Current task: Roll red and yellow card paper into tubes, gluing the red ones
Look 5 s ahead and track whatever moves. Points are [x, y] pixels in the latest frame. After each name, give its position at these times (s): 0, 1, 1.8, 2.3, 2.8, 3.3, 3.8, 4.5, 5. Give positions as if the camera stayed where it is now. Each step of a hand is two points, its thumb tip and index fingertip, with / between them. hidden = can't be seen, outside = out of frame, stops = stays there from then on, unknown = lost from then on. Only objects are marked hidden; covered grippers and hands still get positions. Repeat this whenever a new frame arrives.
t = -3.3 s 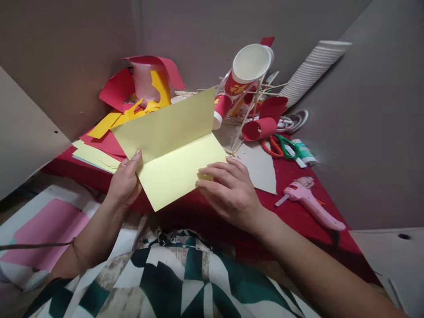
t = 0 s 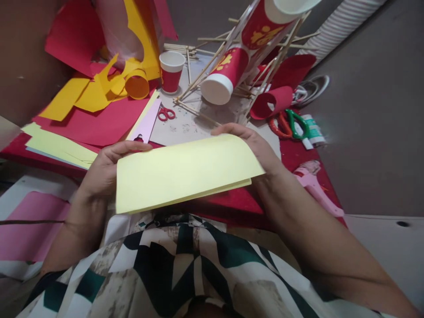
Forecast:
pale yellow card sheet: [187, 173] [176, 149] [190, 175] [192, 181] [189, 185] [185, 189] stops
left hand: [149, 161]/[148, 149] [142, 154]/[142, 147] [156, 158]/[160, 158] [161, 165]/[166, 162] [159, 167]/[165, 164] [131, 174]/[155, 167] [180, 197]/[191, 171] [167, 199]/[174, 167] [148, 201]/[145, 166]
right hand: [215, 140]/[216, 135] [213, 151]/[208, 151] [227, 163]/[224, 149] [257, 212]/[237, 160] [206, 187]/[188, 166] [206, 197]/[188, 173] [204, 203]/[191, 172] [200, 216]/[200, 174] [225, 205]/[213, 181]

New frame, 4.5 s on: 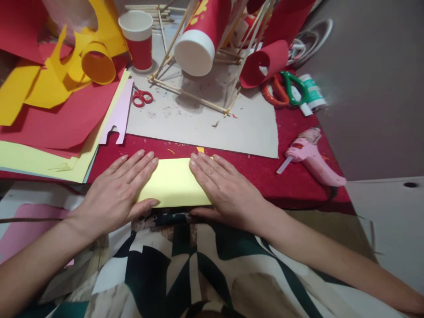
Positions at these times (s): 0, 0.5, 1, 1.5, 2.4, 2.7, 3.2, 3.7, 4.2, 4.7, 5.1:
pale yellow card sheet: [178, 182] [177, 184] [192, 118] [234, 154] [187, 81] [223, 37] [193, 75] [184, 72] [179, 32] [218, 50] [215, 32]
left hand: [155, 198]/[158, 161] [135, 204]/[124, 166] [155, 166]/[153, 133] [239, 150]/[229, 144] [149, 90]/[164, 65] [97, 33]/outside [121, 55]/[131, 62] [121, 57]/[141, 75] [139, 60]/[144, 76] [175, 99]/[173, 109] [171, 106]/[170, 124]
right hand: [194, 208]/[187, 165] [219, 193]/[203, 171] [218, 188]/[191, 186] unknown

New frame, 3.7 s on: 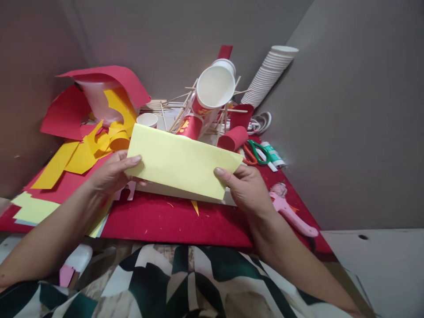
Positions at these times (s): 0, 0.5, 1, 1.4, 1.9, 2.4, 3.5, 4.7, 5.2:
pale yellow card sheet: [182, 162] [179, 142] [202, 150] [198, 145] [223, 148] [196, 185] [170, 193] [175, 204] [178, 211]
large scissors with red and green handles: [254, 152] [254, 152] [254, 152] [254, 152] [254, 152] [254, 152] [252, 146] [314, 175] [221, 160]
left hand: [146, 159]/[155, 158] [156, 159]/[157, 157] [177, 176]/[175, 176] [175, 181]/[173, 189] [146, 144]/[151, 150] [177, 159]/[170, 155] [174, 164]/[167, 147] [182, 178]/[174, 173] [188, 178]/[185, 186]
right hand: [213, 169]/[210, 169] [216, 168]/[206, 173] [199, 173]/[195, 182] [245, 150]/[239, 164] [271, 158]/[268, 179] [239, 165]/[231, 178] [253, 154]/[254, 149] [257, 185]/[266, 189] [199, 175]/[213, 170]

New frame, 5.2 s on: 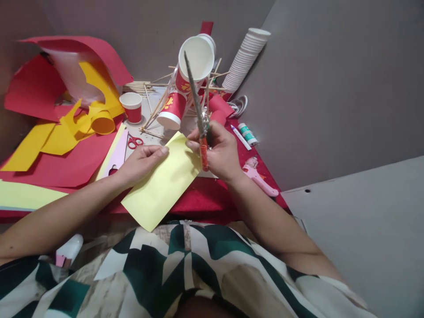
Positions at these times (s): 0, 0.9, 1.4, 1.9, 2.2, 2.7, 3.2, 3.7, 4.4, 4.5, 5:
pale yellow card sheet: [164, 180] [174, 173] [194, 155] [167, 181] [159, 188] [165, 188] [167, 193] [165, 192] [163, 193] stops
large scissors with red and green handles: [201, 128] [244, 112] [310, 81] [246, 171] [222, 204] [236, 244] [247, 255] [234, 247] [230, 245] stops
left hand: [173, 150]/[170, 160] [166, 147]/[166, 142] [188, 156]/[189, 156] [150, 182]/[154, 179] [141, 189]/[142, 181] [154, 201]/[155, 198] [165, 214]/[164, 216] stops
right hand: [181, 144]/[194, 141] [205, 130]/[216, 129] [247, 110]/[265, 109] unknown

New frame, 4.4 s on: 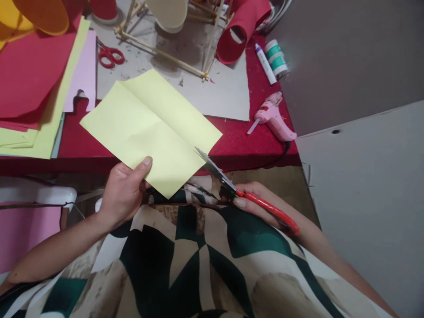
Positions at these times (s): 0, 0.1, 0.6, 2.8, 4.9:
pale yellow card sheet: [152, 131] [152, 131] [149, 129] [192, 118] [217, 124]
large scissors with red and green handles: [232, 187] [231, 187] [231, 185] hidden [289, 148]
left hand: [157, 158]/[158, 160] [159, 158]/[159, 159] [158, 157]/[157, 159] [204, 136]/[191, 139] unknown

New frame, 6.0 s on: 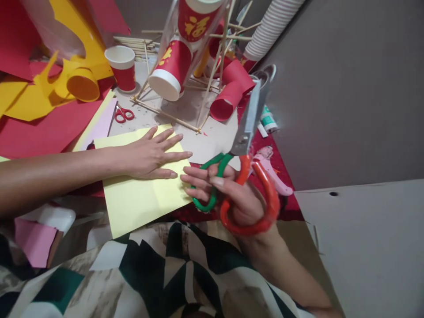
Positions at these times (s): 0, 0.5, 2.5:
pale yellow card sheet: [146, 180] [149, 180] [136, 173]
large scissors with red and green handles: [238, 163] [226, 165] [186, 190]
left hand: [175, 175]/[189, 156] [170, 168]/[180, 136] [190, 178]/[174, 185]
right hand: [208, 175]/[211, 178] [199, 174]/[202, 179] [304, 212]/[259, 205]

